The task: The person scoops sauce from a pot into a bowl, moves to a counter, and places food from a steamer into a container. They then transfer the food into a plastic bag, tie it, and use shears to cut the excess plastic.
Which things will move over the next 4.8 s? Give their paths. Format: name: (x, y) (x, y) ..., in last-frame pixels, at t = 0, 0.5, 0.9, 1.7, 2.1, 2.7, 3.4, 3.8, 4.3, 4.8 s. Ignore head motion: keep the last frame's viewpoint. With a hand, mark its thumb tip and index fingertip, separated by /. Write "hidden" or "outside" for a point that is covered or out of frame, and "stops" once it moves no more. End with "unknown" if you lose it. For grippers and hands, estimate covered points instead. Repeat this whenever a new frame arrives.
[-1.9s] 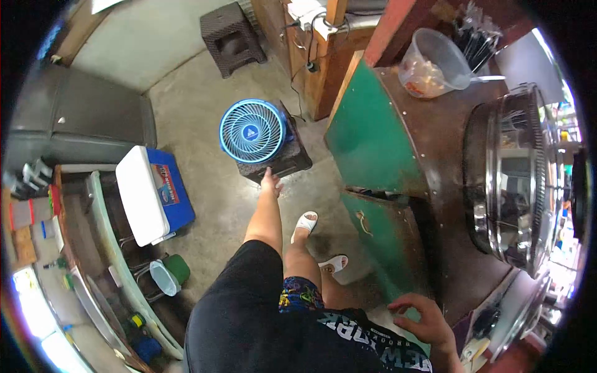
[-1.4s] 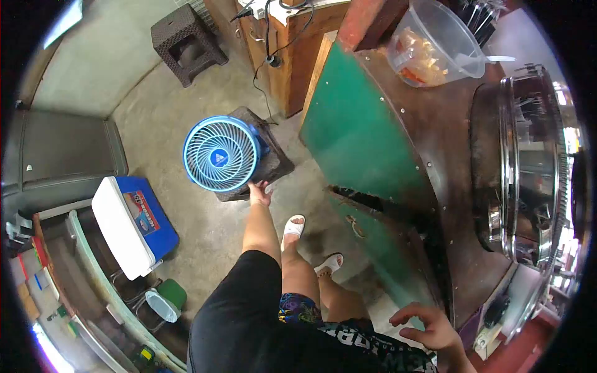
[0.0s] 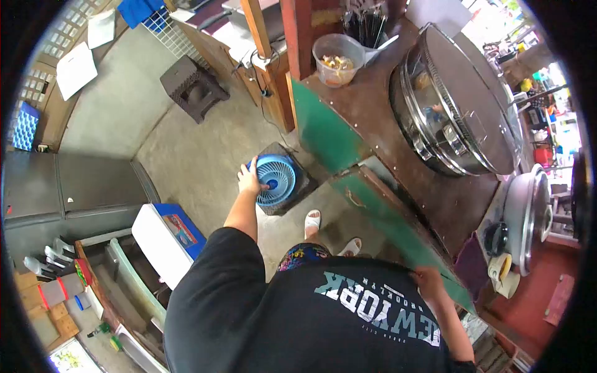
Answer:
clear plastic tub of plastic bags: hidden hidden hidden hidden hidden hidden (491, 252) (477, 238) (474, 231) (477, 224)
left hand: (266, 190)/(255, 156) (323, 227)/(324, 227) (356, 212)/(347, 206) (316, 211)/(308, 209) (299, 271)/(295, 271) (275, 226)/(257, 208) (271, 179)/(253, 157) (273, 183)/(254, 159) (269, 185)/(252, 156) (357, 251)/(356, 248)
right hand: (412, 276)/(415, 277) (430, 257)/(432, 261) (462, 263)/(463, 258) unknown

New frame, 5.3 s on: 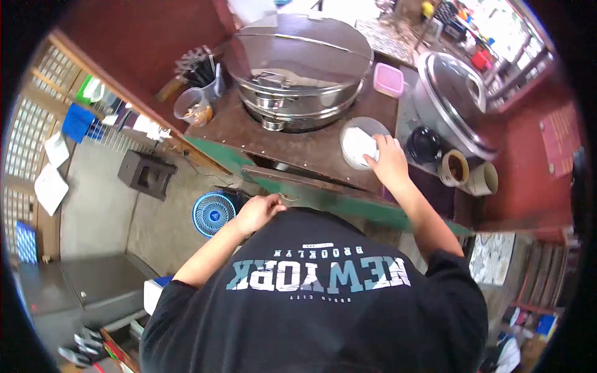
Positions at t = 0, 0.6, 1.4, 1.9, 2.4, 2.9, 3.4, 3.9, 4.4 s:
clear plastic tub of sauce packets: (193, 107) (193, 108) (230, 161) (226, 165) (214, 180) (213, 182) (220, 175) (206, 189) (199, 196)
small knotted sauce packet: hidden hidden (227, 171) (226, 145) (244, 143) (258, 142) (268, 141) stops
small knotted sauce packet: hidden hidden hidden hidden hidden hidden hidden (232, 134) (251, 139)
left hand: (281, 205)/(278, 200) (201, 117)/(185, 115) (227, 191)/(217, 186) (223, 193)/(211, 188) (215, 205)/(204, 199) (209, 209)/(200, 204) (215, 205)/(206, 200) (207, 215)/(197, 212) (201, 221)/(190, 219)
right hand: (373, 156)/(379, 141) (352, 179)/(352, 170) (221, 171)/(221, 167) (224, 145)/(219, 140) (270, 142)/(272, 144) (217, 160)/(217, 160) (216, 192)/(218, 187) (230, 134)/(233, 126) (242, 129)/(243, 126)

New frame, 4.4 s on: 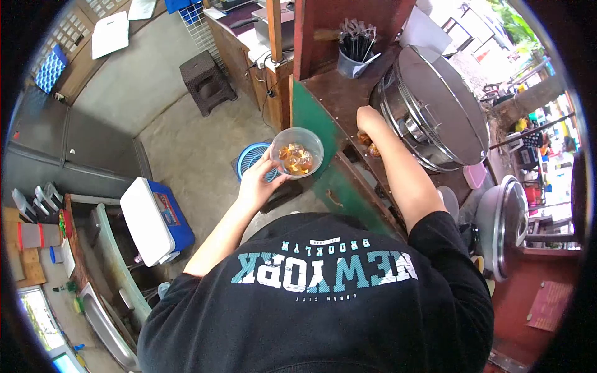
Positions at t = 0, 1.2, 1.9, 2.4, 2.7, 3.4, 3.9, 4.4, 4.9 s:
clear plastic tub of sauce packets: (297, 153) (361, 181) (375, 190) (386, 204) (384, 204) (386, 205) (381, 202) stops
left hand: (286, 178)/(278, 169) (365, 188)/(368, 185) (363, 124)/(360, 119) (358, 117)/(356, 112) (359, 138)/(375, 127) (369, 137)/(379, 131) (377, 200)/(376, 195) (378, 200)/(377, 194) (372, 109)/(371, 105)
right hand: (363, 123)/(364, 120) (376, 195)/(374, 203) (389, 204)/(385, 211) (398, 222)/(392, 227) (395, 222)/(391, 228) (397, 224)/(393, 228) (389, 220)/(389, 224) stops

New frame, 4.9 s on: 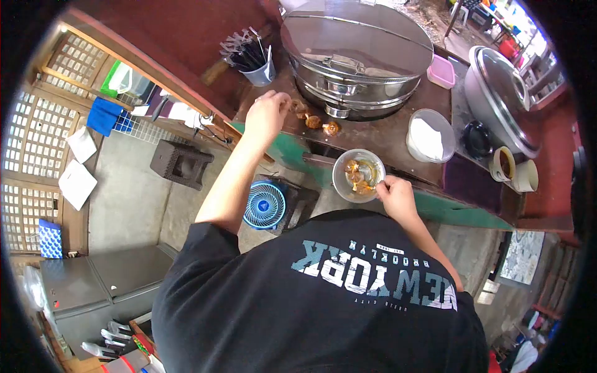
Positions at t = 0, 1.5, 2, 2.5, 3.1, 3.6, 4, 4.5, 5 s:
clear plastic tub of sauce packets: (358, 175) (357, 176) (361, 177) (361, 178) (363, 174) (360, 170) (362, 173) (374, 175) (381, 174)
small knotted sauce packet: hidden hidden (323, 128) (281, 89) (285, 95) stops
small knotted sauce packet: hidden hidden hidden hidden hidden hidden hidden (371, 176) (343, 127)
left hand: (288, 104)/(286, 101) (349, 175)/(348, 172) (316, 124)/(315, 124) (278, 86)/(275, 85) (277, 95)/(275, 91) (357, 181)/(358, 178) (354, 180)/(353, 177) (359, 172)/(363, 169) (337, 128)/(335, 122)
right hand: (378, 185)/(382, 188) (374, 185)/(379, 187) (381, 185)/(385, 187) (383, 188)/(388, 194) (383, 185)/(388, 189) (378, 180)/(384, 185) (380, 182)/(385, 187) (386, 184)/(391, 188) (396, 185)/(398, 188)

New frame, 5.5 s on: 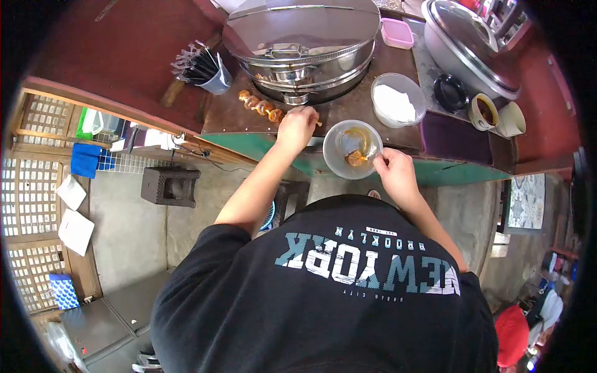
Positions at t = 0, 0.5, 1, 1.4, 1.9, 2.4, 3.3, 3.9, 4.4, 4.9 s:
clear plastic tub of sauce packets: (353, 149) (343, 150) (343, 141) (344, 137) (350, 123) (353, 116) stops
small knotted sauce packet: (355, 159) (352, 151) (350, 146) (347, 141) (352, 129) (352, 118) stops
clear plastic bag: hidden hidden hidden hidden hidden hidden (394, 101) (397, 97) (413, 89) (424, 93)
left hand: (313, 118)/(313, 114) (347, 163)/(346, 160) (344, 147)/(340, 145) (342, 137)/(341, 134) (347, 124)/(345, 121) (338, 111)/(337, 102) (351, 108)/(352, 102) (372, 86)/(374, 83) (412, 98)/(396, 68) (405, 74)/(397, 72)
right hand: (376, 158)/(380, 161) (368, 157)/(374, 161) (365, 148)/(369, 154) (365, 142)/(368, 151) (369, 128)/(371, 141) (373, 115)/(374, 129) (404, 96)/(406, 93) (406, 93)/(405, 90) (426, 73)/(423, 72) (447, 98)/(447, 97)

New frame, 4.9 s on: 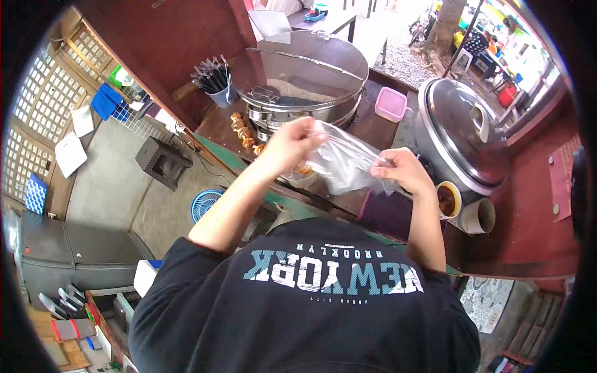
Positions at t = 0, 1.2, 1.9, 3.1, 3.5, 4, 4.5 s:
clear plastic bag: (345, 160) (204, 215) (194, 218) (185, 198) (185, 193) (188, 198) (196, 202)
left hand: (326, 139)/(324, 136) (197, 224)/(192, 216) (182, 218)/(179, 214) (182, 205)/(179, 210) (176, 208)/(173, 208) (173, 205)/(168, 194) (186, 215)/(182, 200)
right hand: (372, 171)/(376, 171) (192, 212)/(204, 209) (194, 207)/(202, 207) (198, 213)/(209, 210) (205, 200)/(201, 196) (210, 195)/(206, 193) (210, 198)/(204, 191)

